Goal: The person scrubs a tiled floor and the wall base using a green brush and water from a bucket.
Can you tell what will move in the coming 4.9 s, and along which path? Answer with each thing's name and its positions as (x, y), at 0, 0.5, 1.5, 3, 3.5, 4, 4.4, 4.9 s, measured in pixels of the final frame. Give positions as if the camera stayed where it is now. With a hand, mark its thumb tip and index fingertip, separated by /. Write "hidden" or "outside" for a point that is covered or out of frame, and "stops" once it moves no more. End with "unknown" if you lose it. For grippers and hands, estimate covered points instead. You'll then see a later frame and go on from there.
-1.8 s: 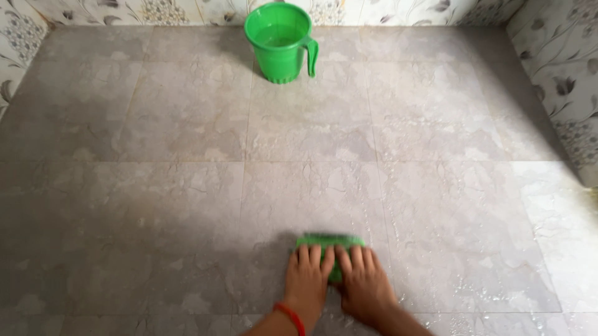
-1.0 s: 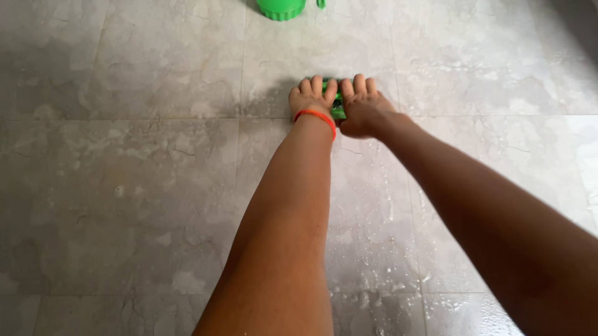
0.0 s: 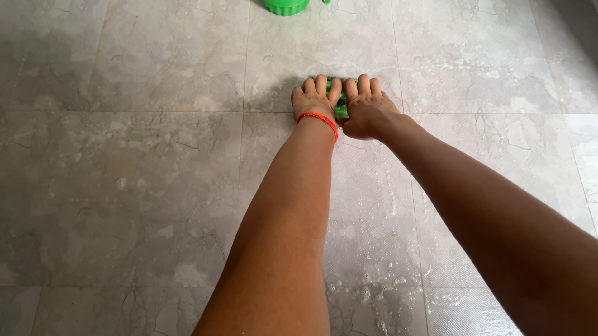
green scrub brush: (340, 97) (330, 146) (297, 105) (231, 230) (250, 117) (223, 188) (192, 217) (215, 114)
left hand: (313, 140)/(332, 81) (317, 168)/(327, 131) (296, 131)/(289, 103) (219, 269)/(230, 224) (243, 139)/(249, 101) (212, 203)/(223, 175) (178, 240)/(193, 198) (212, 129)/(211, 84)
right hand: (341, 124)/(351, 91) (331, 171)/(344, 134) (309, 126)/(310, 95) (231, 263)/(243, 220) (254, 138)/(269, 100) (227, 218)/(228, 161) (205, 239)/(199, 203) (242, 140)/(220, 92)

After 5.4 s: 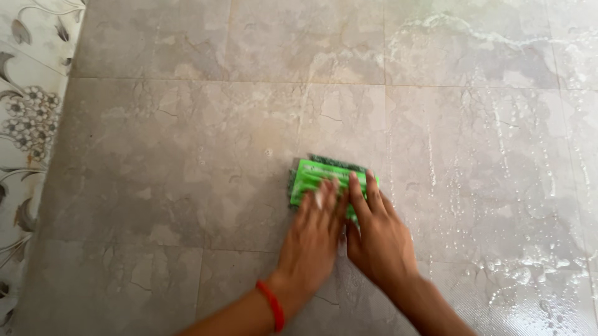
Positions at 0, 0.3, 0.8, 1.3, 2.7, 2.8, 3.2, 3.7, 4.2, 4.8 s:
green scrub brush: (333, 188) (330, 168) (327, 70) (270, 208) (237, 175) (228, 162) (201, 96) stops
left hand: (339, 229)/(344, 190) (337, 219)/(338, 173) (341, 106)/(332, 45) (270, 236)/(265, 201) (238, 202)/(227, 164) (228, 189)/(219, 151) (206, 118)/(194, 75) (202, 117)/(190, 78) (203, 116)/(191, 76) (215, 118)/(195, 74)
right hand: (354, 222)/(356, 173) (346, 216)/(344, 173) (349, 101)/(340, 51) (293, 258)/(279, 210) (258, 219)/(243, 174) (251, 205)/(238, 160) (226, 131)/(207, 86) (226, 133)/(203, 86) (227, 133)/(205, 84) (224, 127)/(204, 81)

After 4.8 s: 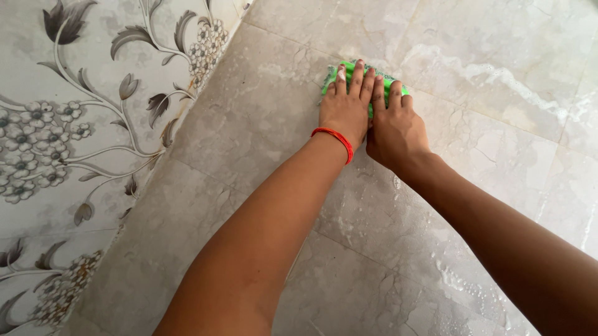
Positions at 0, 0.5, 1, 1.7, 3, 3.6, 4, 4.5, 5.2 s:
green scrub brush: (365, 91) (366, 89) (340, 167) (390, 72) (341, 60) (295, 84) (295, 79) (262, 130) (202, 156)
left hand: (367, 117)/(371, 68) (366, 120)/(370, 68) (349, 203)/(339, 155) (397, 98)/(403, 51) (348, 74)/(348, 50) (317, 104)/(304, 61) (312, 97)/(299, 62) (286, 148)/(261, 115) (218, 166)/(192, 142)
right hand: (374, 131)/(382, 79) (374, 127)/(383, 79) (353, 215)/(352, 170) (407, 107)/(410, 69) (359, 101)/(359, 58) (316, 111)/(306, 77) (323, 103)/(305, 79) (301, 160)/(273, 140) (231, 181)/(210, 164)

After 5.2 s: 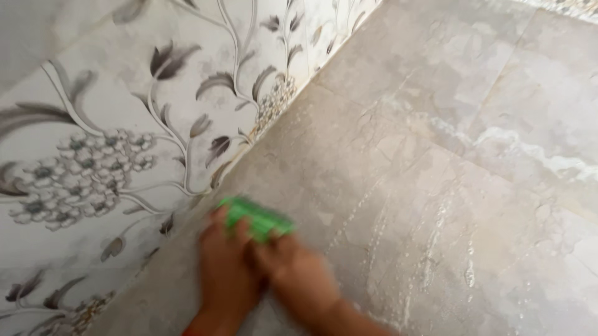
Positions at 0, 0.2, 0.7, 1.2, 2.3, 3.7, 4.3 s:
green scrub brush: (252, 231) (214, 262) (339, 102) (344, 107) (297, 137) (190, 135) (260, 91)
left hand: (266, 244)/(246, 215) (230, 267)/(211, 249) (358, 99)/(345, 78) (358, 121)/(361, 87) (299, 145)/(293, 119) (206, 143)/(179, 104) (272, 101)/(252, 64)
right hand: (276, 262)/(259, 241) (227, 295)/(214, 272) (367, 115)/(360, 103) (370, 124)/(373, 102) (320, 146)/(312, 125) (219, 134)/(201, 116) (276, 74)/(259, 68)

